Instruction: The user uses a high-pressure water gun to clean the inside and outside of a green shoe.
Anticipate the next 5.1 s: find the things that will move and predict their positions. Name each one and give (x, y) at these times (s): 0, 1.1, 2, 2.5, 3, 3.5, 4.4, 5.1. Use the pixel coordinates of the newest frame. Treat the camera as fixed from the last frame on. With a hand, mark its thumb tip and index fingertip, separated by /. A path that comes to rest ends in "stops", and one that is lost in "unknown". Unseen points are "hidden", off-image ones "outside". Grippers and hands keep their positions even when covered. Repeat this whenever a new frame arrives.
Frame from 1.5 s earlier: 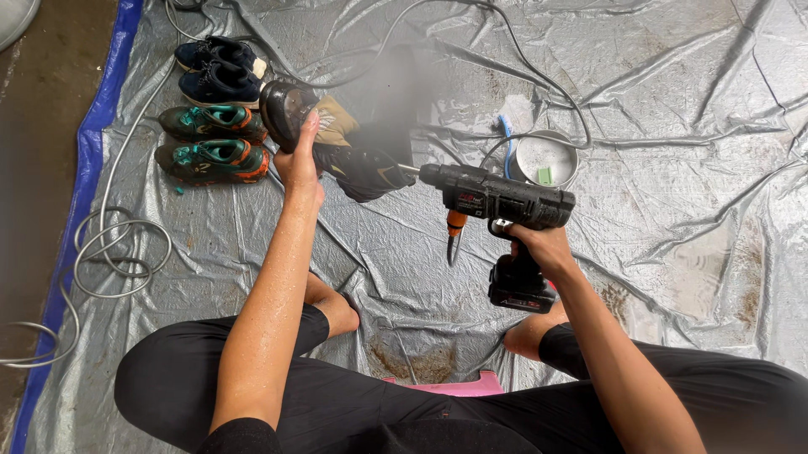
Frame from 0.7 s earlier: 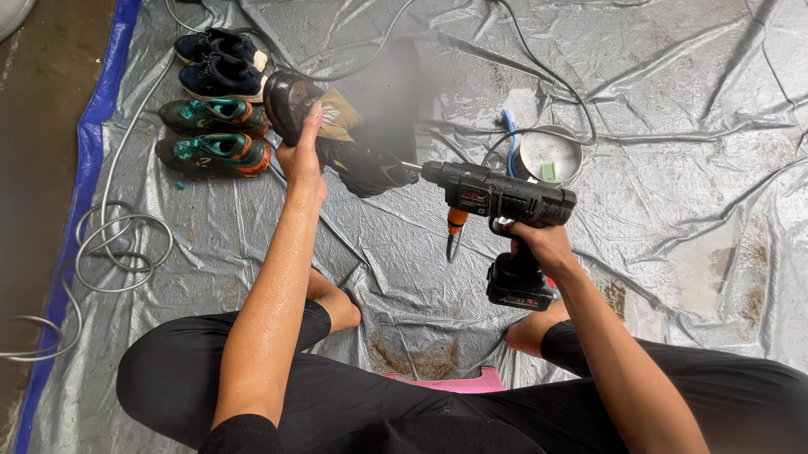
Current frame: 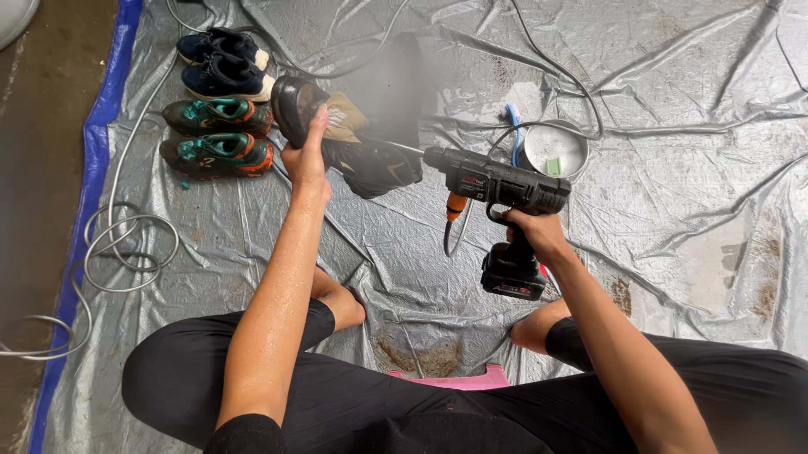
black and tan shoe: (346, 139) (340, 139) (368, 155) (356, 146) (334, 146) (325, 143) (326, 142) (340, 142)
black cordless pressure water gun: (501, 188) (512, 182) (515, 185) (525, 184) (545, 178) (550, 177) (551, 172) (523, 179)
left hand: (327, 102)/(316, 119) (328, 103)/(317, 116) (382, 141)/(351, 107) (366, 138)/(332, 106) (333, 121)/(320, 122) (318, 113)/(307, 120) (308, 112)/(297, 121) (306, 108)/(306, 124)
right hand: (504, 218)/(508, 225) (510, 210)/(515, 221) (531, 201)/(553, 202) (537, 195)/(568, 199) (554, 190)/(577, 197) (559, 194)/(580, 196) (562, 192)/(579, 187) (533, 198)/(543, 205)

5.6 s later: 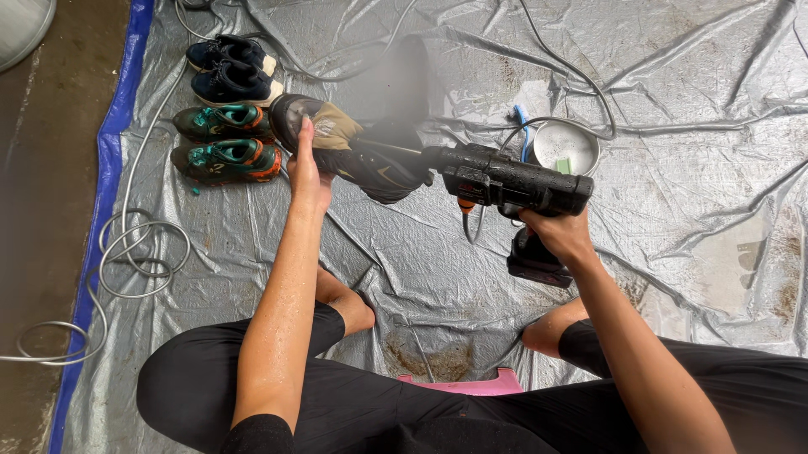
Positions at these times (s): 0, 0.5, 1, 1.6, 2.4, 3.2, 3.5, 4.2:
black and tan shoe: (348, 146) (348, 146) (368, 157) (372, 169) (347, 163) (337, 157) (334, 158) (352, 153)
black cordless pressure water gun: (515, 185) (521, 186) (538, 190) (559, 190) (579, 179) (575, 176) (576, 178) (567, 175)
left hand: (308, 117)/(316, 131) (318, 119)/(317, 124) (369, 139)/(353, 137) (381, 153)/(361, 125) (333, 132)/(326, 134) (315, 130)/(312, 135) (308, 130)/(308, 136) (326, 127)/(328, 132)
right hand: (522, 212)/(527, 223) (535, 213)/(539, 223) (554, 205)/(572, 207) (580, 212)/(597, 201) (600, 208)/(611, 191) (595, 204)/(605, 191) (595, 204)/(608, 196) (585, 204)/(594, 194)

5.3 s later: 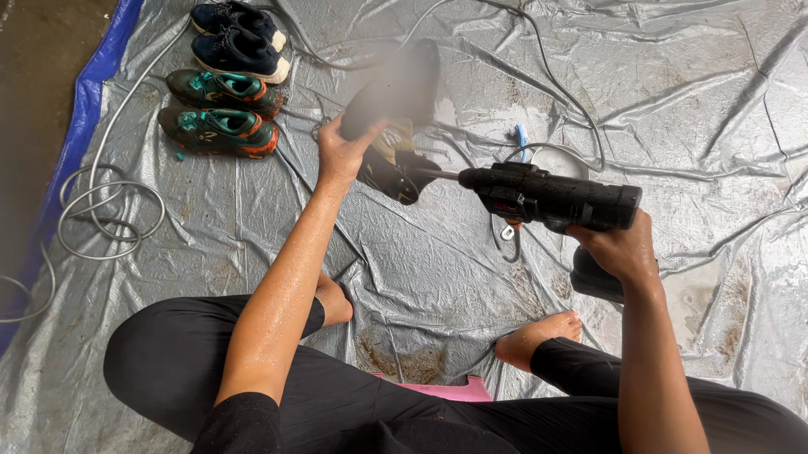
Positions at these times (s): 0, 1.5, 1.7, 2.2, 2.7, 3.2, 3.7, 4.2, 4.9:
black and tan shoe: (386, 143) (369, 132) (355, 128) (341, 121) (365, 129) (380, 141) (372, 145) (366, 139) (363, 137)
black cordless pressure water gun: (555, 199) (575, 201) (585, 200) (589, 198) (577, 202) (577, 206) (584, 202) (549, 199) (577, 204)
left hand: (398, 121)/(379, 119) (373, 107)/(358, 100) (343, 98)/(334, 96) (327, 97)/(321, 88) (357, 111)/(349, 102) (382, 127)/(368, 96) (358, 114)/(349, 117) (323, 102)/(326, 121) (341, 107)/(336, 110)
right hand: (564, 217)/(585, 233) (581, 220)/(603, 231) (595, 228)/(609, 223) (599, 229)/(610, 220) (588, 230)/(597, 217) (580, 229)/(596, 220) (578, 221)/(597, 223) (538, 229)/(553, 231) (575, 232)/(593, 231)

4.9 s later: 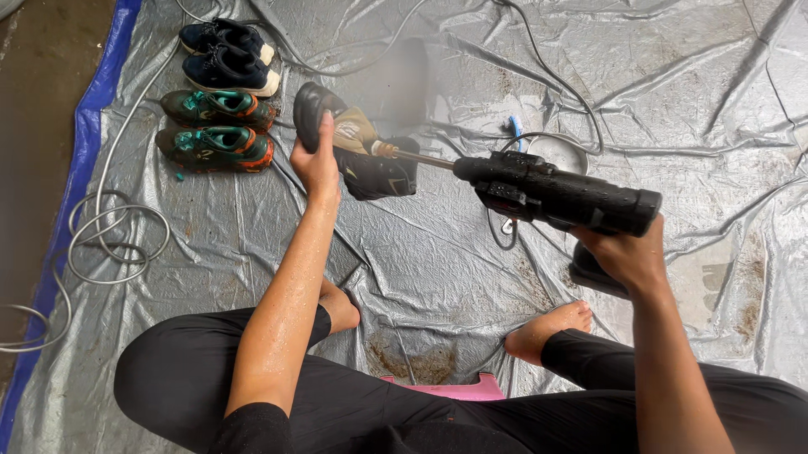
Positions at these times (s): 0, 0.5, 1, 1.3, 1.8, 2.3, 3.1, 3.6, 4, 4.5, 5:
black and tan shoe: (351, 144) (359, 154) (351, 157) (394, 165) (409, 198) (423, 237) (409, 228) (455, 195) (457, 197) (430, 173) (412, 188)
black cordless pressure water gun: (563, 198) (573, 198) (573, 198) (594, 188) (682, 171) (766, 192) (678, 229) (668, 232) stops
left hand: (326, 116)/(322, 119) (342, 125)/(337, 131) (332, 130)/(323, 132) (391, 159)/(378, 126) (416, 207)/(448, 198) (421, 223)/(415, 204) (412, 207)/(397, 201) (453, 165)/(446, 160) (446, 211)/(442, 196) (437, 207)/(430, 177) (431, 224)/(443, 198)
right hand: (570, 224)/(589, 221) (583, 222)/(609, 227) (587, 225)/(604, 218) (602, 215)/(620, 199) (663, 199)/(690, 198) (742, 192)/(733, 211) (634, 228)/(632, 243) (508, 202)/(493, 219) (500, 206)/(510, 195) (460, 234)/(475, 188) (441, 234)/(448, 202)

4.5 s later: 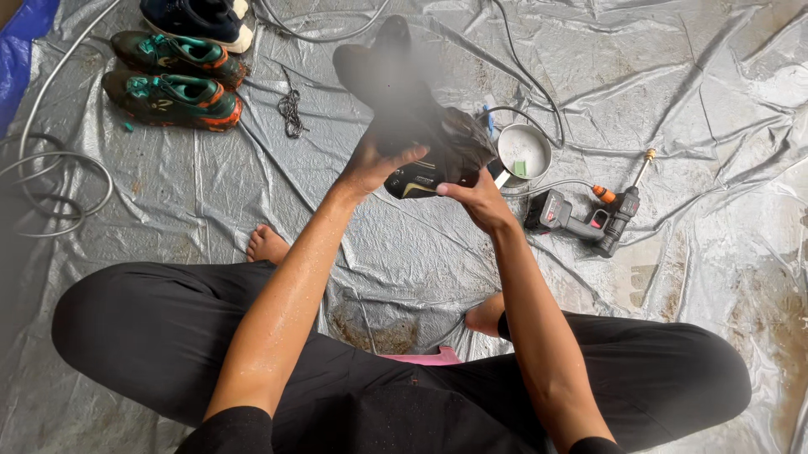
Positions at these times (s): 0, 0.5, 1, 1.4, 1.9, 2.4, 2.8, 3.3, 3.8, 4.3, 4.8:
black and tan shoe: (419, 126) (401, 138) (411, 135) (412, 127) (399, 194) (404, 193) (405, 195) (419, 191) (389, 202) (379, 197) (378, 185)
green scrub brush: (519, 168) (519, 168) (519, 168) (519, 168) (519, 168) (519, 168) (520, 166) (531, 166) (525, 171) (526, 170) (414, 189)
left hand: (430, 152)/(422, 125) (416, 179)/(432, 150) (442, 181)/(435, 143) (444, 167)/(434, 138) (419, 193)/(392, 199) (412, 190)/(398, 174) (428, 244)/(411, 223) (407, 214)/(401, 201) (377, 210)/(359, 228) (374, 207)/(347, 223) (377, 183)/(348, 192)
right hand: (441, 193)/(457, 152) (427, 186)/(435, 156) (439, 167)/(447, 177) (451, 158)/(454, 145) (429, 209)/(412, 238) (494, 169)/(495, 176) (509, 174)/(525, 174) (543, 175)/(543, 178) (529, 180)/(535, 180) (529, 183)/(531, 186) (407, 203)/(421, 222)

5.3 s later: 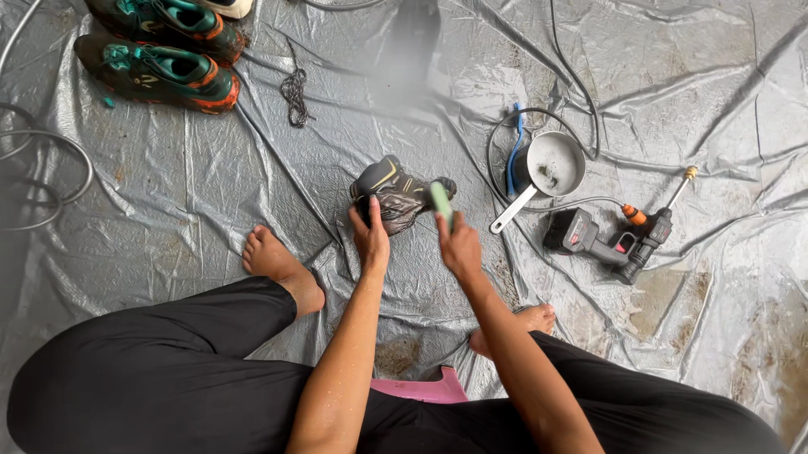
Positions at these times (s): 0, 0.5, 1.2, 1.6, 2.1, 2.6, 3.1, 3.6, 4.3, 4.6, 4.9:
black and tan shoe: (399, 198) (401, 195) (408, 196) (404, 198) (411, 195) (405, 197) (419, 193) (409, 192) stops
green scrub brush: (441, 203) (403, 212) (449, 202) (444, 202) (448, 204) (440, 195) (449, 195) (407, 201) (465, 198) (430, 197) (377, 214)
left hand: (373, 198)/(360, 203) (369, 188)/(371, 199) (382, 186)/(380, 197) (376, 189)/(377, 205) (384, 187)/(381, 200) (375, 185)/(375, 200) (398, 182)/(395, 189) (376, 183)/(379, 197) (389, 183)/(380, 194) (393, 181)/(379, 189) (370, 185)/(376, 190)
right hand: (431, 217)/(443, 223) (407, 236)/(409, 210) (451, 223)/(452, 202) (444, 222)/(447, 204) (448, 222)/(451, 203) (442, 221)/(441, 196) (442, 221)/(443, 195) (421, 249)/(408, 207) (465, 238)/(462, 198) (445, 233)/(433, 200) (401, 257)/(377, 220)

